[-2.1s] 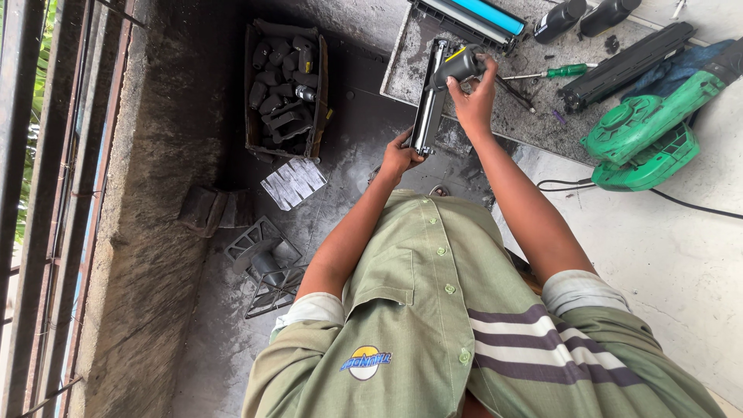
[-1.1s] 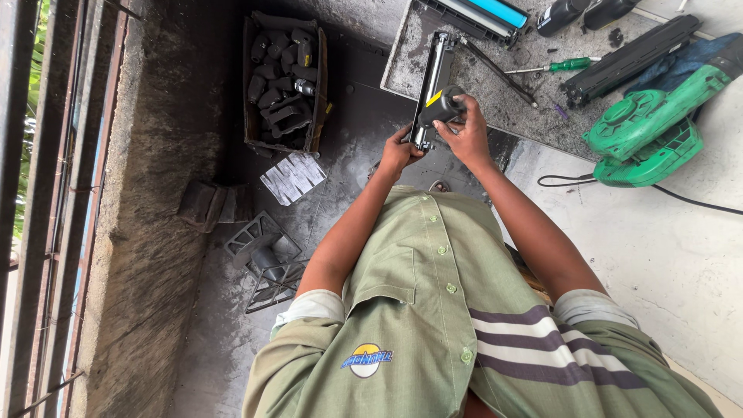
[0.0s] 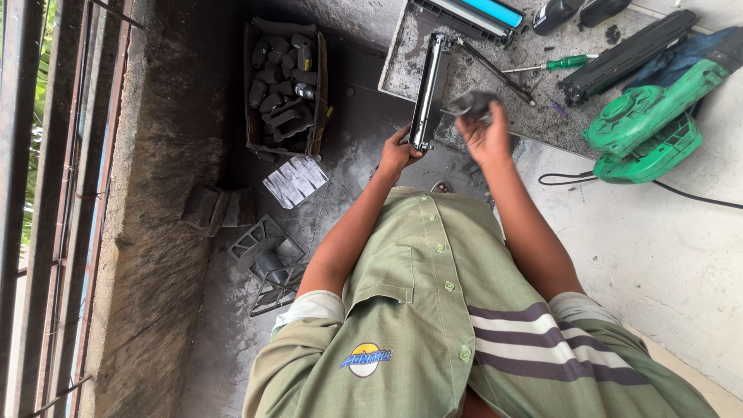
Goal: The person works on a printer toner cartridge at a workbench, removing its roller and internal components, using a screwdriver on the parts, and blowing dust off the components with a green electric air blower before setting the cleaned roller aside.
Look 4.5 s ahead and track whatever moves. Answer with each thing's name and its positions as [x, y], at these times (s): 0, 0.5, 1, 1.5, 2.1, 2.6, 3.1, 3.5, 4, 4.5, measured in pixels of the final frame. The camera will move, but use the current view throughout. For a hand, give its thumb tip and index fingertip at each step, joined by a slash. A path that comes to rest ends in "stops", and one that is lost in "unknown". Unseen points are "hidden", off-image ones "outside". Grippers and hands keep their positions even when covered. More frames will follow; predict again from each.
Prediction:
black toner bottle with yellow-edged label: [470, 106] [485, 96] [467, 87] [458, 71] [462, 48] [463, 31] [461, 28] [460, 38] [449, 76] [442, 104]
right hand: [495, 85]/[475, 89] [505, 78]/[510, 79] [462, 73]/[499, 56] [445, 66]/[485, 32] [446, 46]/[484, 6] [444, 26]/outside [443, 24]/outside [442, 38]/outside [436, 85]/[459, 48] [429, 116]/[448, 81]

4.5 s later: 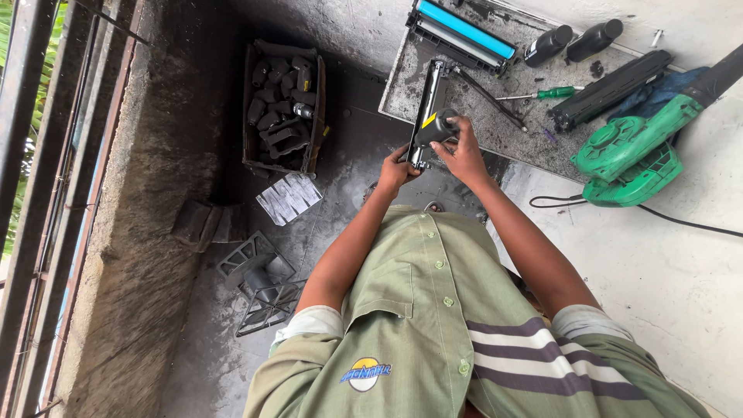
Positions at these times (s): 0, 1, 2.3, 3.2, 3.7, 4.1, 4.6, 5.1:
black toner bottle with yellow-edged label: [438, 127] [430, 135] [436, 91] [435, 66] [472, 86] [489, 122] [501, 126] [497, 124]
left hand: [421, 165]/[419, 132] [421, 165]/[420, 132] [422, 163]/[421, 131] [421, 163]/[417, 134] [419, 165]/[417, 133] [413, 168]/[409, 136] [416, 170]/[407, 137] [442, 168]/[426, 143]
right hand: [425, 138]/[445, 105] [419, 152]/[430, 121] [420, 108]/[432, 72] [415, 78]/[428, 35] [479, 71]/[513, 69] [492, 97]/[464, 102] [509, 107]/[476, 126] [424, 180]/[445, 154]

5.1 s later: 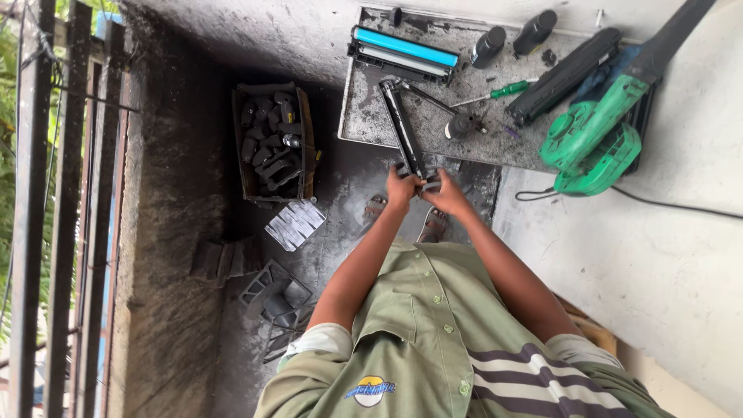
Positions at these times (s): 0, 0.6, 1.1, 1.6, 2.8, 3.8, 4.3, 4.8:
open black toner cartridge hopper: [403, 129] [407, 139] [405, 130] [407, 132] [402, 139] [367, 135] [346, 131] [364, 131]
left hand: [425, 175]/[407, 153] [374, 126]/[352, 87] [361, 115]/[370, 81] [358, 116]/[371, 84] [362, 116]/[362, 98] [323, 113]/[325, 100] [302, 107]/[306, 99] [322, 107]/[325, 98]
right hand: [407, 190]/[426, 160] [417, 182]/[445, 156] [430, 166]/[446, 140] [433, 167]/[448, 141] [427, 160]/[447, 140] [407, 127]/[416, 120] [382, 122]/[394, 118] [404, 123]/[414, 117]

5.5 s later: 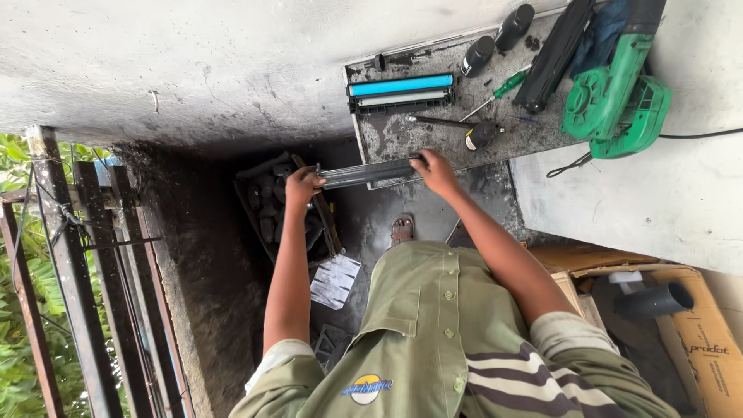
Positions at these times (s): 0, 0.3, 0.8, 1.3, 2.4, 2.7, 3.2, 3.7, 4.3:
open black toner cartridge hopper: [367, 173] [353, 177] [427, 168] [421, 161] [412, 153] [418, 150] stops
black toner bottle with yellow-edged label: [481, 135] [481, 135] [481, 135] [481, 135] [473, 138] [462, 137] [452, 138] [440, 140] [433, 141]
left hand: [321, 165]/[319, 157] [310, 172]/[308, 162] [383, 143]/[383, 123] [407, 171]/[381, 146] [445, 184]/[410, 162] [443, 186]/[417, 159] stops
right hand: [400, 153]/[408, 145] [384, 160]/[393, 149] [454, 190]/[465, 179] [443, 185]/[454, 173] [467, 117]/[479, 109] [449, 121]/[472, 99] [429, 131]/[457, 92] [419, 145]/[431, 104] [414, 150]/[420, 108]

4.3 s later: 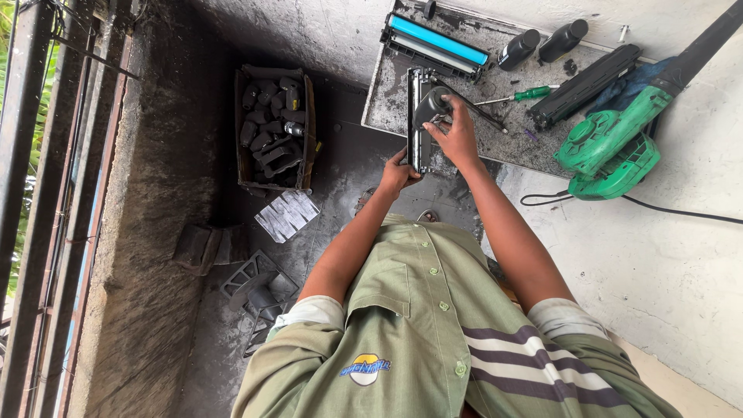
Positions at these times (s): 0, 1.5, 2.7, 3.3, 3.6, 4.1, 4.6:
black toner bottle with yellow-edged label: [434, 104] [418, 77] [425, 137] [424, 137] [423, 136] [425, 100] [430, 75]
right hand: [415, 116]/[439, 78] [400, 91]/[400, 49] [417, 156]/[416, 121] [415, 154]/[416, 119] [413, 153]/[412, 118] [412, 117]/[412, 77] [415, 92]/[420, 47]

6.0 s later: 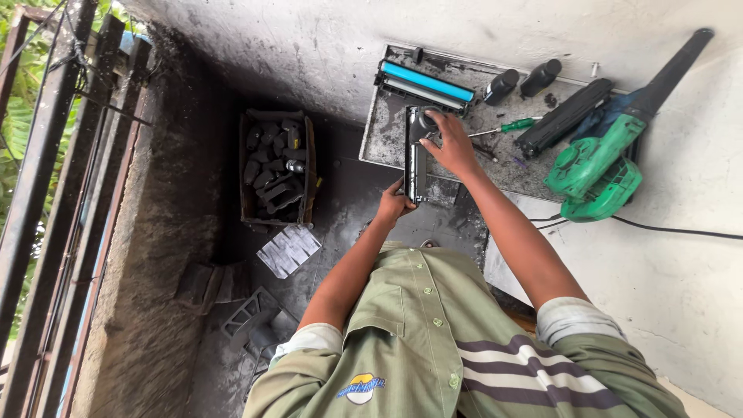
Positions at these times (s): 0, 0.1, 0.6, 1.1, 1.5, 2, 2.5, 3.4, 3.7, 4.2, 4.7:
open black toner cartridge hopper: [416, 157] [416, 155] [416, 149] [418, 151] [419, 152] [419, 160] [418, 156] [412, 156] [411, 157] [404, 173] [421, 164]
black toner bottle with yellow-edged label: [426, 123] [430, 124] [429, 161] [432, 174] [431, 174] [423, 121] [427, 103] [481, 163] [475, 147] [484, 121] [483, 126]
left hand: [417, 200]/[410, 168] [416, 200]/[410, 169] [419, 197]/[413, 165] [417, 200]/[412, 167] [417, 199]/[412, 167] [419, 199]/[414, 165] [419, 199]/[414, 166] [415, 204]/[408, 168] [412, 205]/[404, 170] [376, 204]/[389, 177] [371, 163]/[396, 154]
right hand: [412, 134]/[423, 95] [416, 135]/[430, 97] [418, 167]/[435, 132] [422, 189]/[433, 157] [419, 186]/[431, 154] [408, 132]/[416, 95] [409, 112]/[418, 71] [498, 150]/[476, 153] [496, 137]/[473, 141] [493, 110]/[481, 120] [471, 155]/[477, 149]

